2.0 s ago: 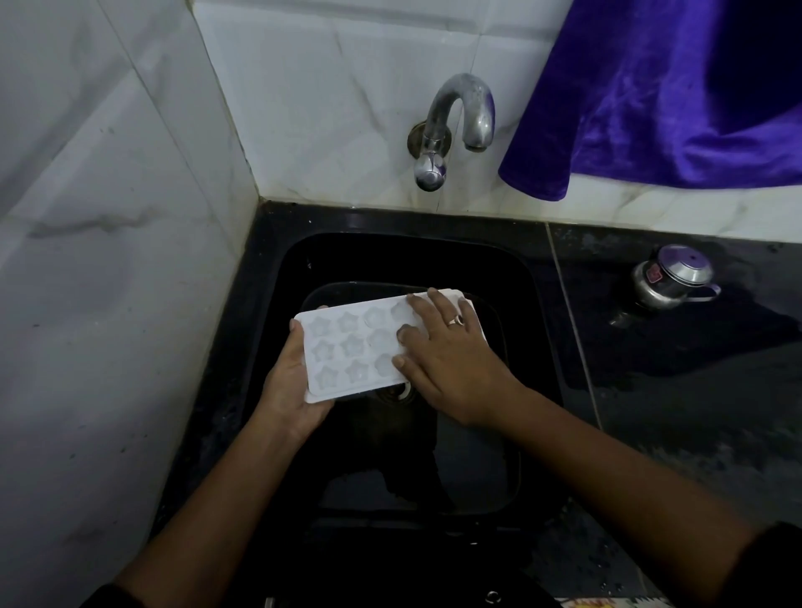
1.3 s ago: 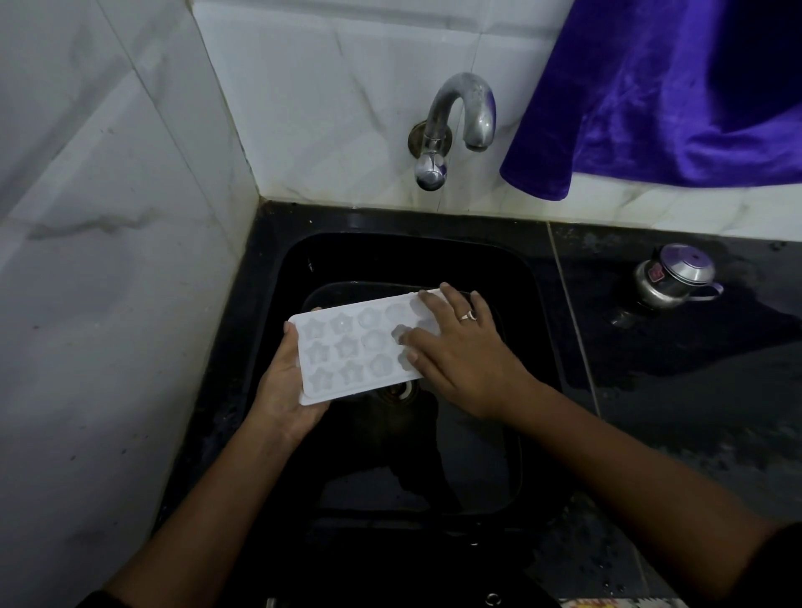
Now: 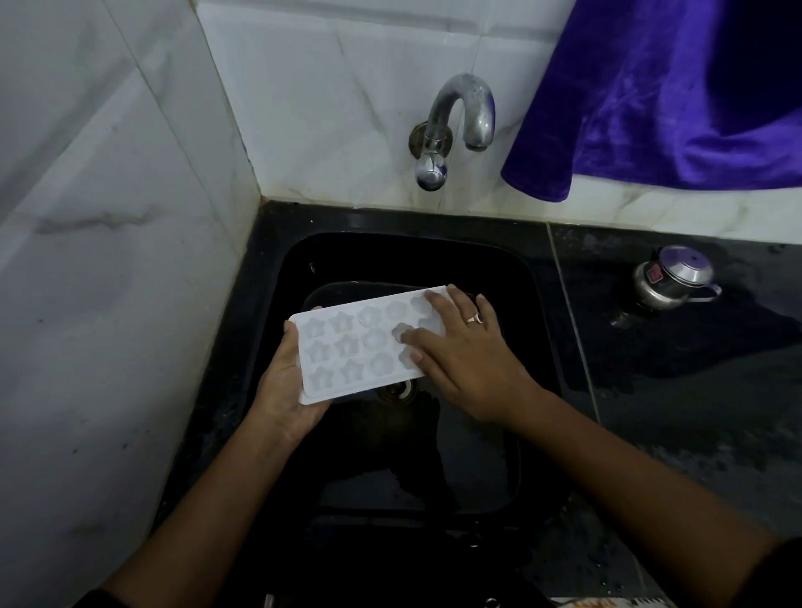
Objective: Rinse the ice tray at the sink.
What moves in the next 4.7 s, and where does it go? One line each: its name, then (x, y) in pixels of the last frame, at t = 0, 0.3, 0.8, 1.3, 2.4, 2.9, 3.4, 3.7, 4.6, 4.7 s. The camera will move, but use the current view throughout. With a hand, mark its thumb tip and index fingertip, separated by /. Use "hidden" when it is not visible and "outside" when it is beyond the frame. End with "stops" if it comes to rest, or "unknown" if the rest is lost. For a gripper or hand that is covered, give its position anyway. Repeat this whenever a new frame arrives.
white plastic ice tray: (383, 342) (379, 341) (389, 342) (388, 343) (438, 370) (444, 375) (447, 370) (443, 366) (451, 362) (447, 361)
left hand: (298, 316)/(346, 308) (290, 317)/(338, 309) (298, 316)/(344, 306) (293, 318)/(339, 309) (340, 350)/(396, 345) (344, 361)/(399, 353) (354, 357)/(394, 345) (346, 356)/(385, 342) (356, 350)/(401, 338) (354, 351)/(402, 338)
right hand: (414, 346)/(411, 333) (420, 357)/(408, 327) (439, 331)/(434, 324) (432, 346)/(430, 331) (480, 349)/(472, 345) (490, 364)/(472, 348) (489, 354)/(480, 347) (486, 347)/(475, 343) (497, 343)/(481, 337) (492, 353)/(474, 336)

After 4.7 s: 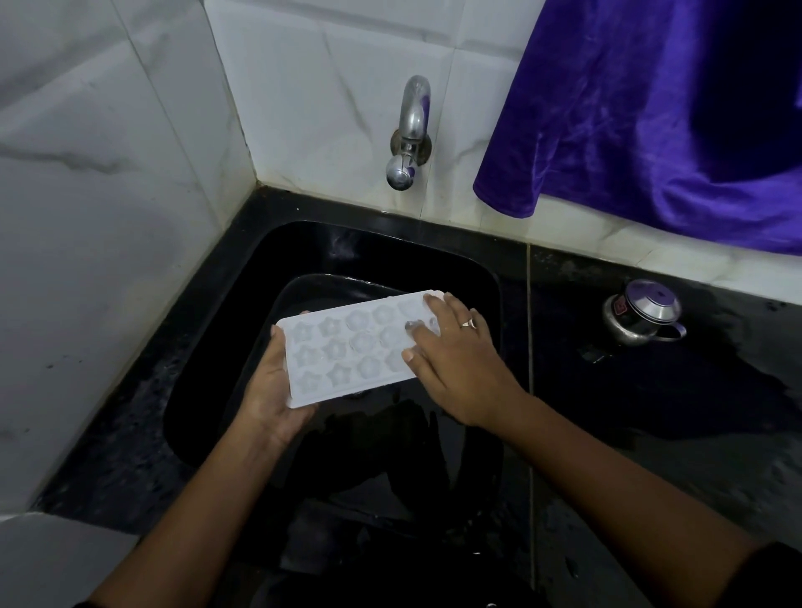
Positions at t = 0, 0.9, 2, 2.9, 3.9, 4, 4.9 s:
white plastic ice tray: (372, 347) (367, 351) (353, 350) (302, 342) (298, 333) (299, 341) (309, 321)
left hand: (281, 321)/(328, 316) (280, 322)/(324, 320) (260, 318)/(306, 314) (216, 302)/(256, 300) (211, 298)/(253, 294) (214, 300)/(255, 296) (228, 285)/(272, 281)
right hand: (414, 346)/(410, 331) (443, 339)/(437, 329) (427, 330)/(427, 329) (374, 334)/(378, 338) (368, 331)/(368, 323) (375, 330)/(373, 333) (371, 341)/(383, 330)

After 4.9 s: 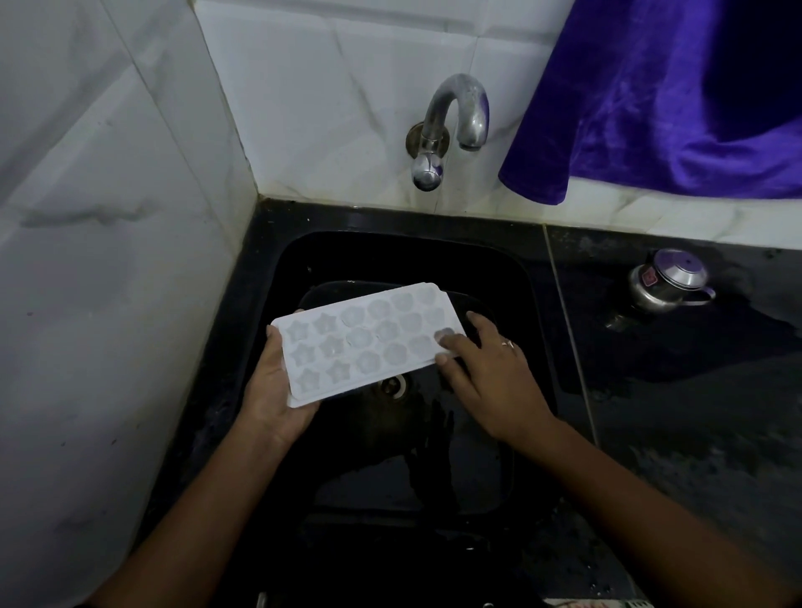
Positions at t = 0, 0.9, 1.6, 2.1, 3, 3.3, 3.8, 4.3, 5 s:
white plastic ice tray: (370, 343) (365, 331) (365, 326) (377, 331) (380, 339) (382, 339) (389, 345) (403, 349) (421, 356)
left hand: (280, 320)/(327, 309) (275, 308)/(322, 296) (277, 309)/(320, 301) (287, 309)/(334, 298) (292, 315)/(331, 306) (294, 315)/(331, 306) (298, 326)/(334, 314) (310, 336)/(345, 323) (330, 353)/(369, 335)
right hand: (440, 355)/(440, 339) (436, 344)/(432, 334) (436, 344)/(443, 316) (421, 350)/(426, 333) (425, 352)/(429, 341) (429, 355)/(432, 342) (437, 362)/(440, 348) (455, 362)/(453, 350) (472, 392)/(460, 359)

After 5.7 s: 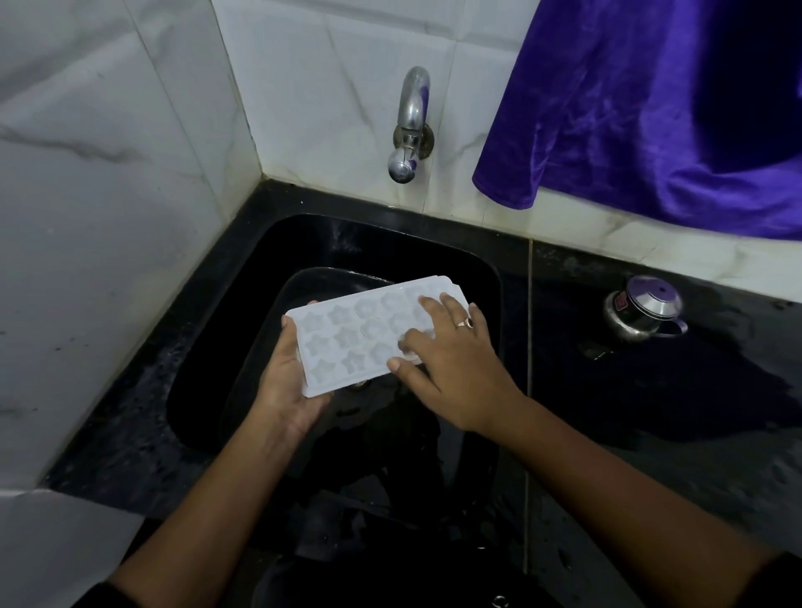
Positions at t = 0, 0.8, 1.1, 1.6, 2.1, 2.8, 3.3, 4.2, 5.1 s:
white plastic ice tray: (382, 335) (371, 335) (365, 333) (355, 330) (342, 321) (313, 308) (326, 307) (338, 308) (339, 304)
left hand: (286, 310)/(333, 303) (290, 304)/(335, 307) (286, 302)/(328, 302) (270, 304)/(309, 297) (243, 290)/(282, 282) (232, 275)/(269, 270) (236, 273)/(272, 269) (248, 272)/(286, 269) (249, 270)/(287, 265)
right hand: (397, 358)/(405, 350) (401, 359)/(400, 347) (396, 358)/(396, 346) (380, 365)/(383, 347) (347, 346)/(360, 336) (317, 343)/(335, 323) (291, 341)/(312, 323) (298, 343)/(324, 329) (305, 334)/(324, 323)

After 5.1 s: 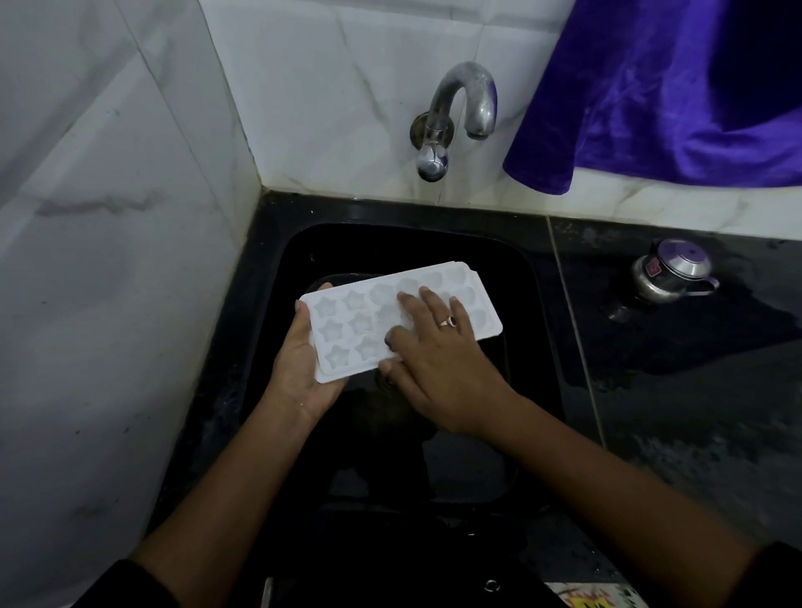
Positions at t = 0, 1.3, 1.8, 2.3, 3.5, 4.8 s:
white plastic ice tray: (400, 320) (395, 311) (405, 304) (407, 307) (403, 310) (403, 317)
left hand: (302, 302)/(336, 289) (304, 285)/(339, 275) (304, 281)/(339, 269) (307, 283)/(342, 269) (306, 285)/(343, 274) (309, 288)/(349, 277)
right hand: (388, 361)/(395, 343) (371, 362)/(369, 334) (367, 355)/(370, 332) (368, 347)/(374, 332) (368, 344)/(365, 321) (349, 365)/(344, 343)

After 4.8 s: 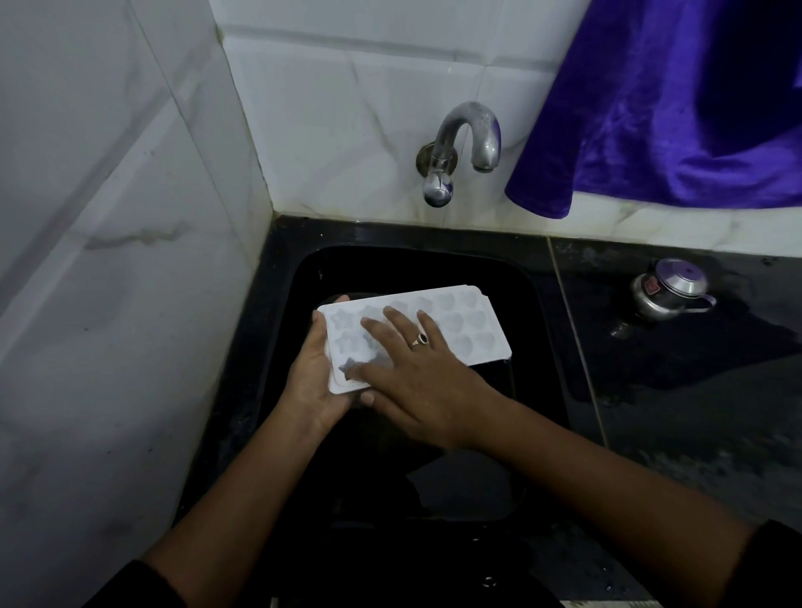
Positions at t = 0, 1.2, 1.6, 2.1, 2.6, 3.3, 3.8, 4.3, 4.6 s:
white plastic ice tray: (414, 337) (406, 347) (421, 349) (382, 354) (388, 352) (426, 300) (405, 315) (389, 298) (388, 295)
left hand: (324, 310)/(361, 299) (322, 317)/(357, 307) (325, 319)/(361, 312) (290, 328)/(324, 319) (306, 319)/(330, 321) (325, 264)/(365, 273) (329, 304)/(355, 299) (314, 287)/(347, 283) (310, 289)/(344, 281)
right hand: (364, 384)/(358, 362) (358, 392)/(351, 372) (354, 398)/(357, 378) (428, 395)/(413, 343) (468, 373)/(461, 344) (514, 265)/(496, 287) (474, 322)/(477, 281) (451, 178)/(445, 194) (428, 168)/(429, 185)

